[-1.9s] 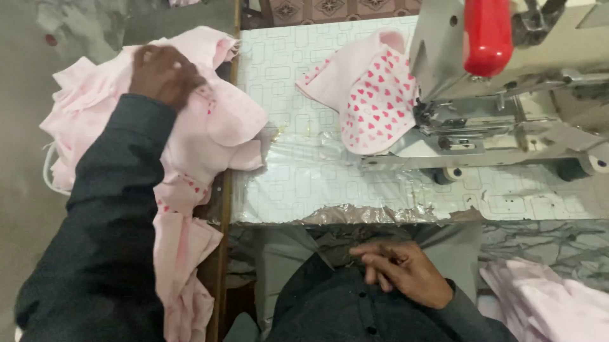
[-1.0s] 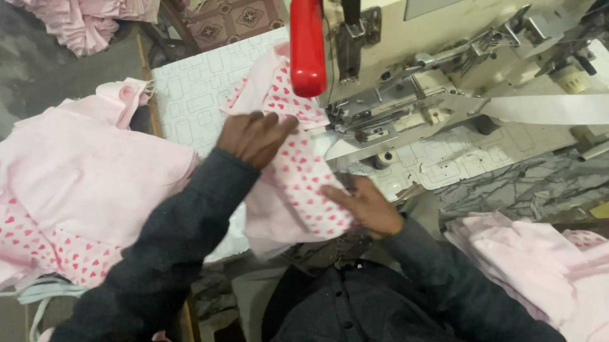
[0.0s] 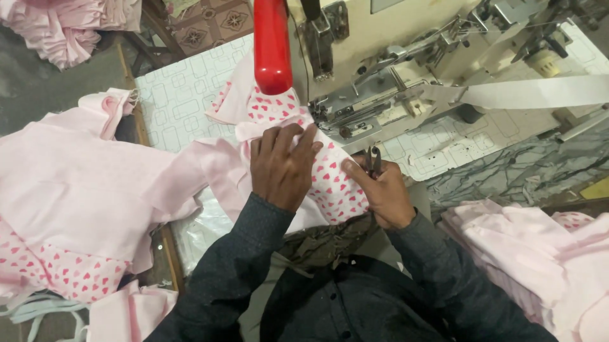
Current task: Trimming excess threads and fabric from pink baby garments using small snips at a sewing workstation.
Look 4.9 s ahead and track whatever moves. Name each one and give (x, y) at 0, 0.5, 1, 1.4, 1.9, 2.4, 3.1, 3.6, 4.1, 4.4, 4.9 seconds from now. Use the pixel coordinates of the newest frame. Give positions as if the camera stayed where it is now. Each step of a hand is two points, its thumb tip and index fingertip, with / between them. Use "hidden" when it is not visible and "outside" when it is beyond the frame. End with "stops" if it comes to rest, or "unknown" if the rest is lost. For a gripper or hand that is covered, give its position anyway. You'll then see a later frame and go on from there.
red-handled thread snips: (374, 163) (365, 156) (344, 198) (324, 205) (349, 179) (357, 171) (372, 175) (370, 174) (371, 171) (367, 175) (349, 184)
pink heart-print baby garment: (304, 181) (298, 175) (283, 161) (281, 160) (273, 163) (281, 166) (286, 173) (283, 173) (280, 168) (277, 169) (275, 160)
left hand: (319, 141)/(311, 128) (306, 124)/(308, 113) (307, 151)/(316, 134) (314, 164)/(328, 135) (318, 196)/(314, 137) (256, 190)/(274, 173) (284, 272)/(276, 228) (263, 279)/(284, 250) (238, 226)/(243, 221) (223, 228)/(221, 225) (231, 228)/(236, 222)
right hand: (341, 162)/(341, 166) (339, 156)/(338, 161) (317, 184)/(322, 191) (295, 190)/(302, 194) (325, 171)/(327, 169) (321, 168)/(333, 158) (340, 188)/(340, 174) (337, 189)/(341, 185) (339, 182)/(342, 175) (338, 172)/(347, 172) (317, 178)/(326, 183)

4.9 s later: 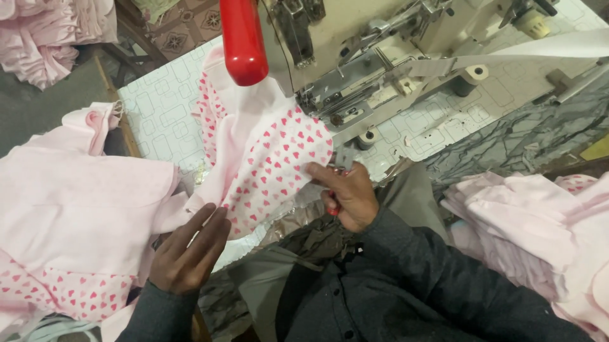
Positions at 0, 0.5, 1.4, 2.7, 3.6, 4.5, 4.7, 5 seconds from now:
red-handled thread snips: (340, 173) (349, 154) (368, 161) (313, 238) (274, 258) (242, 256) (228, 249) (239, 251)
pink heart-print baby garment: (203, 109) (203, 109) (202, 101) (209, 255) (212, 269) (187, 282) (180, 288) (196, 279)
pink heart-print baby garment: (262, 157) (273, 165) (267, 141) stops
left hand: (224, 232)/(228, 224) (302, 259)/(313, 240) (201, 126)/(191, 72) (259, 255)/(242, 259) (238, 269)/(228, 263) (206, 277)/(195, 269) (208, 270)/(198, 259) (230, 260)/(226, 252)
right hand: (307, 170)/(317, 174) (319, 154)/(325, 159) (335, 152)/(345, 150) (304, 248)/(297, 230) (252, 253)/(248, 256) (214, 254)/(217, 247) (231, 262)/(227, 244) (242, 264)/(241, 247)

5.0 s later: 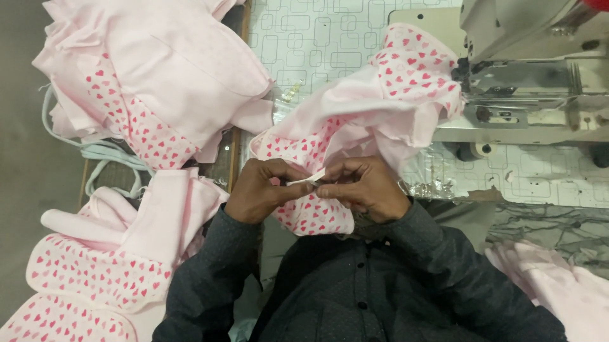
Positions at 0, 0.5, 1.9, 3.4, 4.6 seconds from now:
red-handled thread snips: (322, 182) hidden (305, 119) hidden (423, 202)
pink heart-print baby garment: (303, 185) (269, 209) (288, 236) (50, 311) (253, 199)
pink heart-print baby garment: (390, 100) (390, 100) (390, 100) (390, 100) (376, 105)
left hand: (313, 186)/(310, 176) (287, 250)/(284, 251) (255, 176)/(237, 160) (123, 333)/(52, 317) (350, 141)/(343, 136)
right hand: (320, 196)/(323, 180) (276, 145)/(283, 151) (283, 164)/(286, 149) (174, 248)/(139, 276) (409, 200)/(412, 182)

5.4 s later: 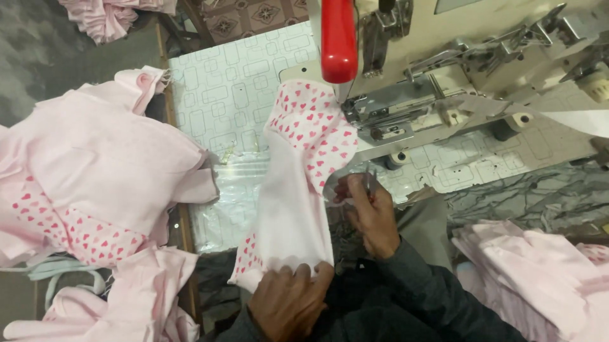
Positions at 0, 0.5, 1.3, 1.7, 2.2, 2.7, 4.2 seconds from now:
red-handled thread snips: (370, 185) (351, 194) (410, 166) (399, 160) (390, 186) (404, 173) (369, 181)
pink heart-print baby garment: (297, 181) (308, 188) (350, 171) (327, 166) (329, 172) (331, 160) (333, 135)
left hand: (324, 305)/(322, 269) (336, 149)/(352, 133) (328, 117)/(332, 106) (303, 70)/(299, 53) (356, 220)/(333, 188) (361, 190)/(372, 161) (338, 158)/(345, 133)
right hand: (354, 180)/(339, 186) (323, 198)/(329, 209) (380, 174)/(382, 168) (368, 160)/(368, 159) (377, 184)/(384, 171) (377, 179)/(372, 177) (333, 172)/(346, 187)

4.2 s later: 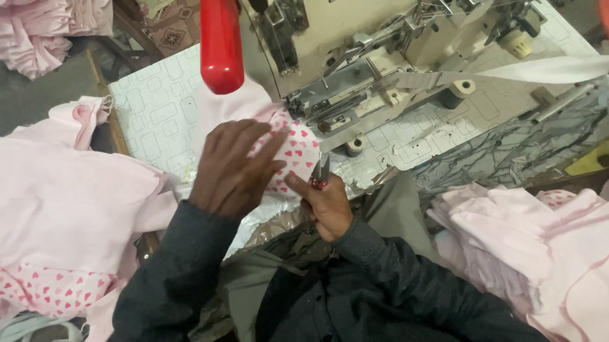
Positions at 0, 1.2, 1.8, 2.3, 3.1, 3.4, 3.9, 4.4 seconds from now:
red-handled thread snips: (320, 176) (331, 153) hidden hidden (276, 219) (339, 157) (351, 146) (346, 173)
pink heart-print baby garment: (271, 138) (260, 130) (216, 120) (206, 112) (193, 86) stops
pink heart-print baby garment: (67, 209) (67, 209) (67, 209) (49, 207) (183, 275) (258, 176) (269, 180) (264, 163)
left hand: (281, 160)/(284, 134) (270, 128)/(262, 101) (74, 194)/(89, 173) (35, 204)/(46, 165) (208, 209)/(204, 204) (270, 104)/(260, 102) (292, 132)/(287, 118) (275, 121)/(279, 118)
right hand: (283, 174)/(300, 186) (297, 154)/(301, 159) (242, 229)/(228, 224) (255, 171)/(225, 148) (246, 244)/(242, 239) (313, 157)/(314, 158) (322, 149)/(322, 152) (322, 163)/(316, 165)

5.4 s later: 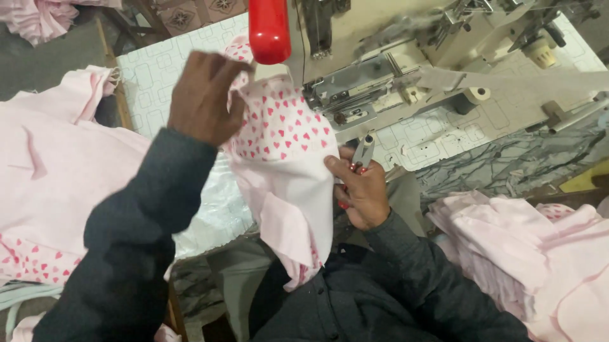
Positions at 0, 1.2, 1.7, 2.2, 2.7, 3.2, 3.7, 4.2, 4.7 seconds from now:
red-handled thread snips: (360, 161) (337, 163) (273, 229) (265, 223) (271, 218) (266, 199) (259, 201) (249, 204) (260, 181)
pink heart-print baby garment: (240, 55) (134, 187) (157, 186) (152, 192) (124, 204) (120, 207) (106, 224) (92, 231) (86, 240)
pink heart-print baby garment: (290, 171) (279, 176) (289, 172) (286, 176) (274, 178) stops
left hand: (231, 92)/(244, 74) (253, 192)/(247, 188) (247, 202)/(241, 196) (246, 212)/(241, 205) (236, 211)/(226, 203) (231, 212)/(222, 199) (225, 210)/(219, 199) (232, 213)/(228, 202) (207, 215)/(205, 193)
right hand: (334, 164)/(337, 149) (333, 170)/(327, 146) (272, 211)/(265, 222) (262, 202)/(253, 213) (261, 211)/(267, 204) (264, 189)/(257, 199) (254, 217)/(257, 194) (248, 216)/(253, 195) (230, 187)/(225, 152)

